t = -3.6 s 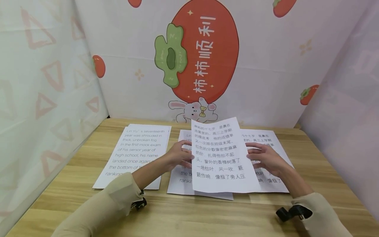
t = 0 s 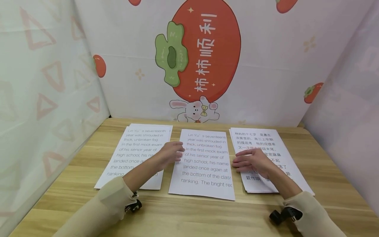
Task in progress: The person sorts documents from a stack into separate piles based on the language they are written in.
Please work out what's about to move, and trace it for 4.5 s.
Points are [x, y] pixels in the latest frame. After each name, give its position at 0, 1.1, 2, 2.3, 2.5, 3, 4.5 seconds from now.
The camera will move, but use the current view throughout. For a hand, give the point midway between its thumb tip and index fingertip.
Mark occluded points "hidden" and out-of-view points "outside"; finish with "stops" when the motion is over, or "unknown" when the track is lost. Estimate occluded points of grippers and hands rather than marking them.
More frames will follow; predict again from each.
white sheet with English text: [203, 161] [203, 161] [201, 162] [201, 163] [202, 163] [205, 162] [182, 152]
left hand: [182, 147] [172, 149] [173, 150] [174, 150] [174, 150] [173, 149] [156, 147]
right hand: [237, 157] [235, 158] [233, 158] [233, 158] [231, 159] [230, 161] [208, 147]

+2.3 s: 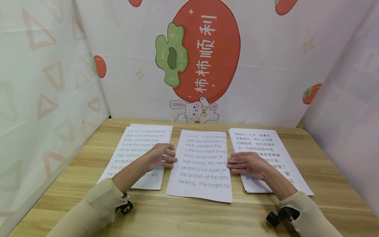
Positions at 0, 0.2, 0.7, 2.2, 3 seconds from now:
white sheet with English text: [201, 163] [202, 163] [205, 162] [182, 152] hidden
left hand: [174, 150] [174, 150] [174, 149] [156, 147] unknown
right hand: [233, 158] [231, 159] [229, 161] [208, 148] unknown

